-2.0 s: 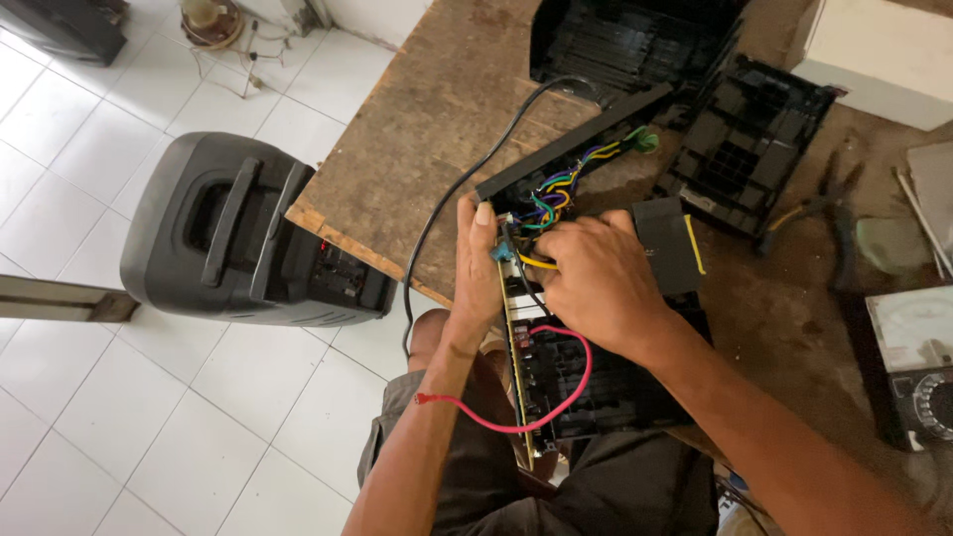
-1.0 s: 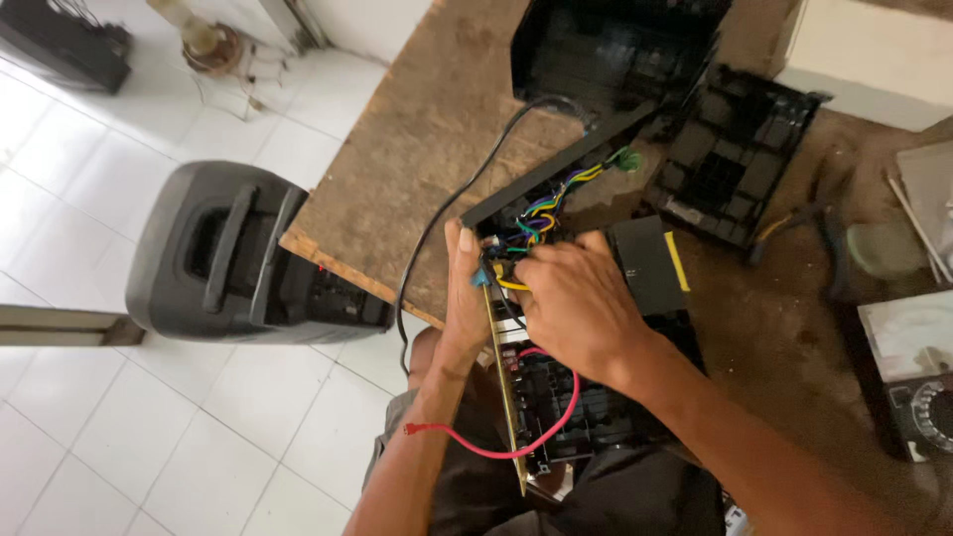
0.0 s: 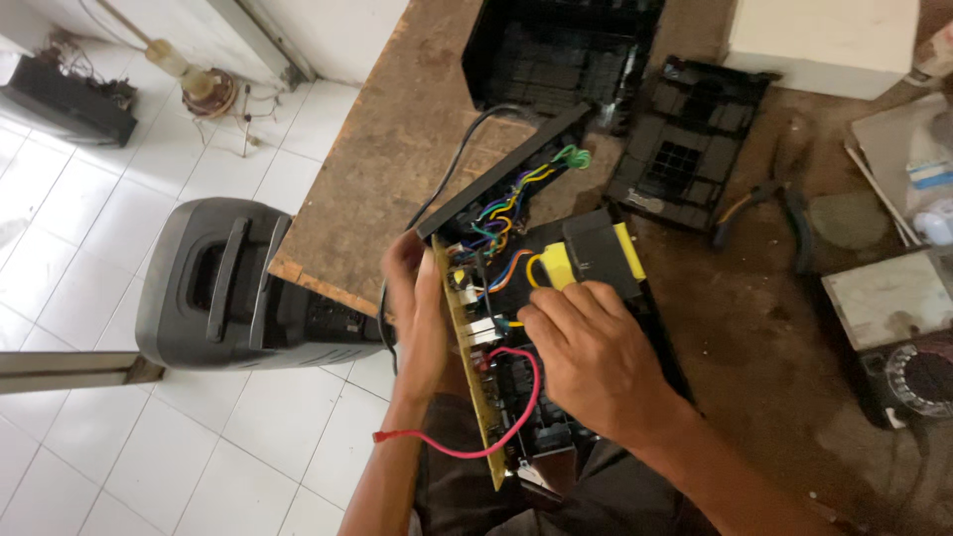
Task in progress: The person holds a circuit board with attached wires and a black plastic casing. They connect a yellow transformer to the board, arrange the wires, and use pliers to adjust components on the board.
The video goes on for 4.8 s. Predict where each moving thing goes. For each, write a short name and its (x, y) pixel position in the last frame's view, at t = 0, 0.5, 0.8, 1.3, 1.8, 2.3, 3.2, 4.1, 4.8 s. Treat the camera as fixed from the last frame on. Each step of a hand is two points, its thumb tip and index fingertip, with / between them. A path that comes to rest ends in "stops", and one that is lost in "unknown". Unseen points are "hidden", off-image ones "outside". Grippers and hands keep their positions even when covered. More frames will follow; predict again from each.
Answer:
left hand: (436, 270)/(421, 241) (501, 406)/(465, 344) (490, 409)/(475, 341) (502, 398)/(450, 327) (521, 360)/(518, 344) (493, 416)/(497, 398) (470, 365)/(444, 332) (473, 353)/(425, 294) (525, 375)/(512, 350)
right hand: (545, 336)/(525, 327) (539, 341)/(535, 330) (543, 350)/(531, 326) (541, 358)/(526, 329) (568, 339)/(541, 301) (563, 356)/(539, 341) (581, 371)/(567, 339) (530, 360)/(519, 335) (518, 351)/(515, 330)

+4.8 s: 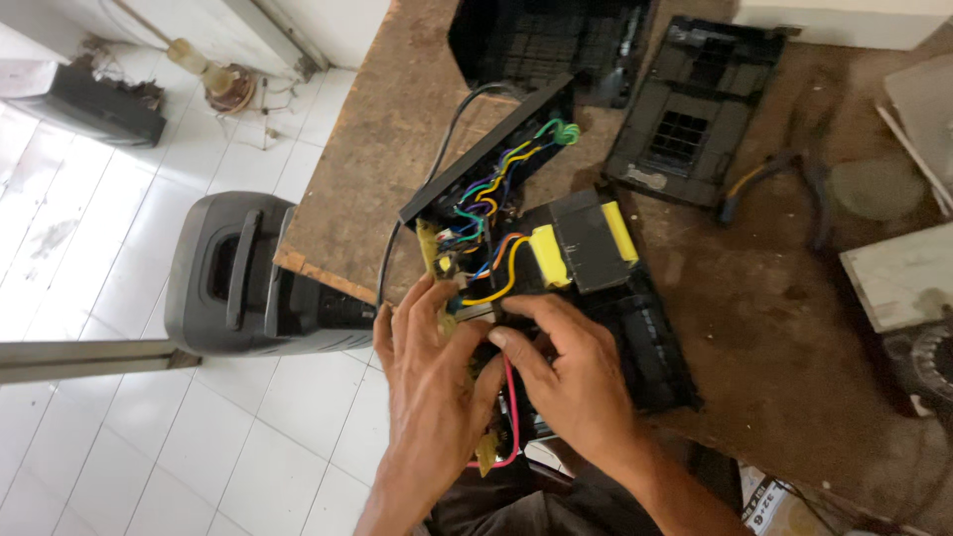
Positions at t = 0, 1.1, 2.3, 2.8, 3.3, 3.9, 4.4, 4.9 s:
blue-handled needle-nose pliers: (789, 159) (789, 159) (796, 157) (890, 156) (871, 273) (632, 355) (610, 349) (605, 356)
left hand: (509, 363)/(496, 337) (448, 347)/(467, 329) (500, 359)/(510, 349) (497, 357)/(511, 335) (504, 355)/(501, 335) (481, 360)/(498, 313) (470, 391)/(516, 312) (494, 351)/(529, 315)
right hand: (502, 339)/(500, 318) (509, 345)/(502, 335) (789, 202)/(819, 194) (887, 191)/(925, 147) (888, 324)/(839, 296) (680, 397)/(648, 302) (656, 365)/(623, 319) (654, 368)/(617, 328)

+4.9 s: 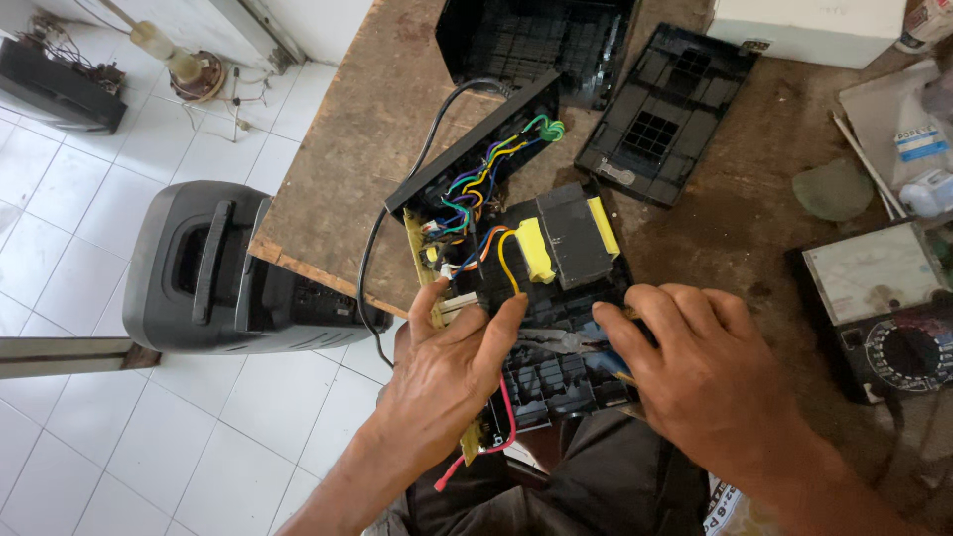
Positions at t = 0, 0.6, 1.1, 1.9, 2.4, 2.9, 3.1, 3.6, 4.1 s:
blue-handled needle-nose pliers: (591, 347) (584, 344) (554, 323) (552, 335) (560, 327) (562, 324) (561, 329) (546, 324) (545, 319)
left hand: (480, 343)/(516, 307) (464, 344)/(498, 321) (435, 354)/(428, 320) (454, 354)/(442, 313) (467, 362)/(421, 299) (445, 370)/(457, 356) (429, 359)/(449, 336) stops
right hand: (636, 359)/(602, 320) (632, 372)/(599, 322) (570, 312)/(575, 320) (573, 308)/(572, 317) (597, 314)/(588, 311) (592, 311)/(586, 317) (606, 329)/(576, 310) (604, 325)/(567, 310) (565, 308)/(565, 315)

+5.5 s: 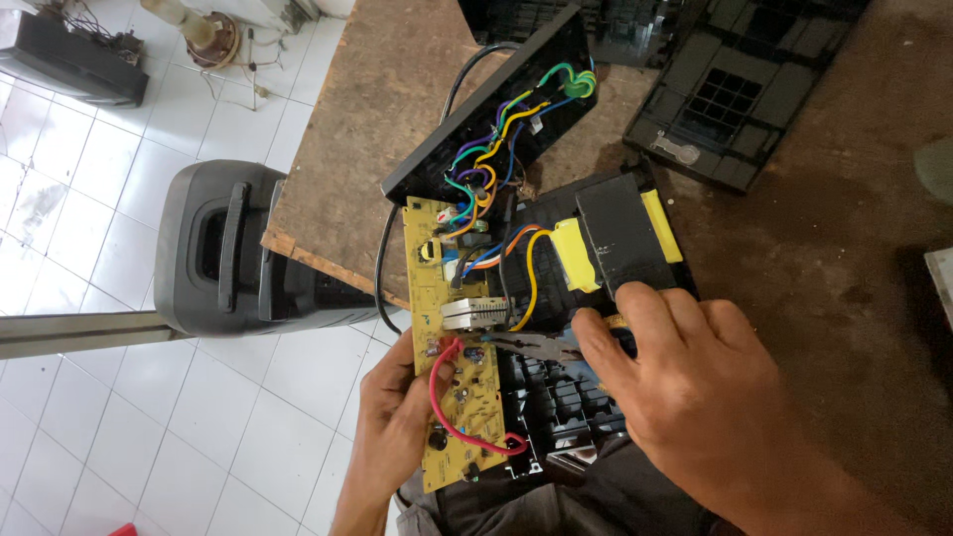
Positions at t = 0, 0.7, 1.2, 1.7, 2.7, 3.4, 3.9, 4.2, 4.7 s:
yellow and green circuit board with wires: (450, 342) (451, 342) (448, 338) (447, 340) (443, 322) (448, 322) (467, 331) (479, 340) (458, 323)
blue-handled needle-nose pliers: (569, 347) (568, 348) (554, 346) (924, 371) (805, 306) stops
left hand: (448, 373)/(466, 352) (453, 372)/(465, 335) (451, 367)/(468, 340) (449, 361)/(469, 337) (456, 342)/(455, 285) (449, 350)/(455, 292) (471, 353)/(475, 316) (487, 373)/(480, 320) (468, 345)/(454, 299)
right hand: (616, 351)/(591, 332) (599, 342)/(596, 338) (576, 332)/(592, 347) (865, 384)/(937, 323) (544, 327)/(546, 296) (468, 265)/(473, 262) (477, 269)/(476, 267) (485, 262)/(480, 258) (492, 239)/(499, 242)

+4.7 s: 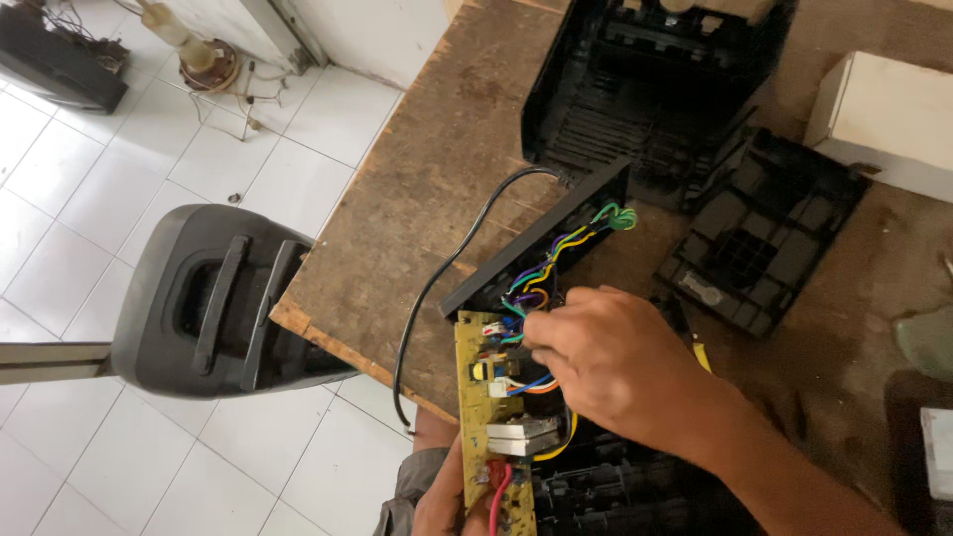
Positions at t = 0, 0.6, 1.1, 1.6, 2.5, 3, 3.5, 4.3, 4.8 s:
yellow and green circuit board with wires: (491, 439) (491, 444) (491, 439) (495, 442) (492, 442) (504, 461) (500, 467) (510, 453) (508, 451)
left hand: (503, 468)/(486, 410) (503, 472)/(501, 410) (497, 485)/(498, 411) (508, 472)/(494, 407) (511, 476)/(477, 419) (529, 485)/(517, 417) (506, 498)/(490, 430) (517, 534)/(530, 487) (527, 535)/(540, 483)
right hand: (542, 364)/(548, 369) (552, 404)/(566, 423) (533, 415)/(548, 411) (535, 424)/(552, 415) (564, 424)/(567, 408) (678, 514)/(720, 431) outside/(626, 512) outside outside

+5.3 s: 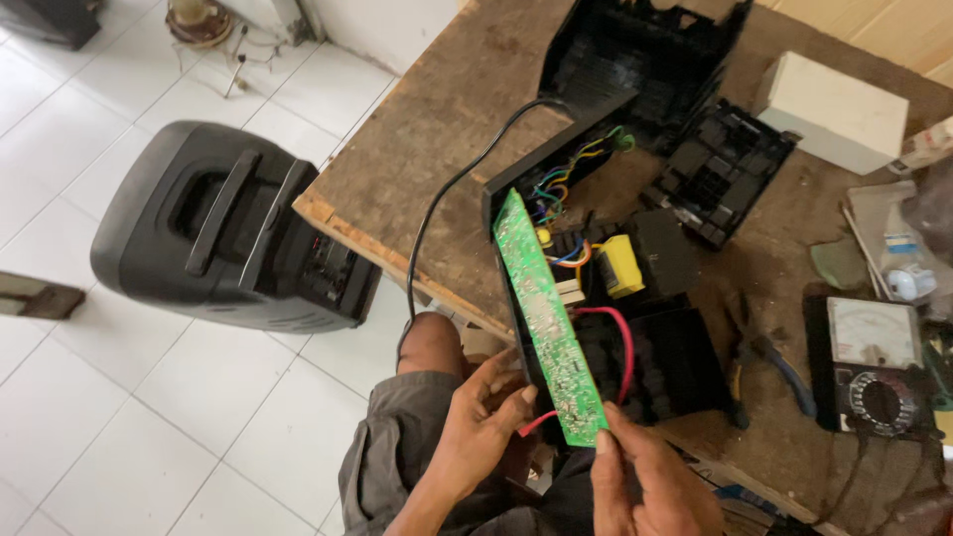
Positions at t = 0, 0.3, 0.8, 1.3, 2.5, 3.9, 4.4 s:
yellow and green circuit board with wires: (549, 317) (543, 313) (537, 313) (534, 321) (531, 330) (530, 332) (525, 338)
left hand: (534, 398)/(531, 360) (535, 397)/(530, 357) (534, 399)/(531, 359) (506, 305)/(482, 258) (532, 318)/(527, 233) (528, 313)/(501, 240) (523, 320)/(491, 251)
right hand: (607, 442)/(610, 413) (591, 453)/(599, 430) (577, 451)/(585, 428) (572, 456)/(578, 429) (547, 478)/(551, 482) (570, 474)/(564, 469) (567, 465)/(562, 466)

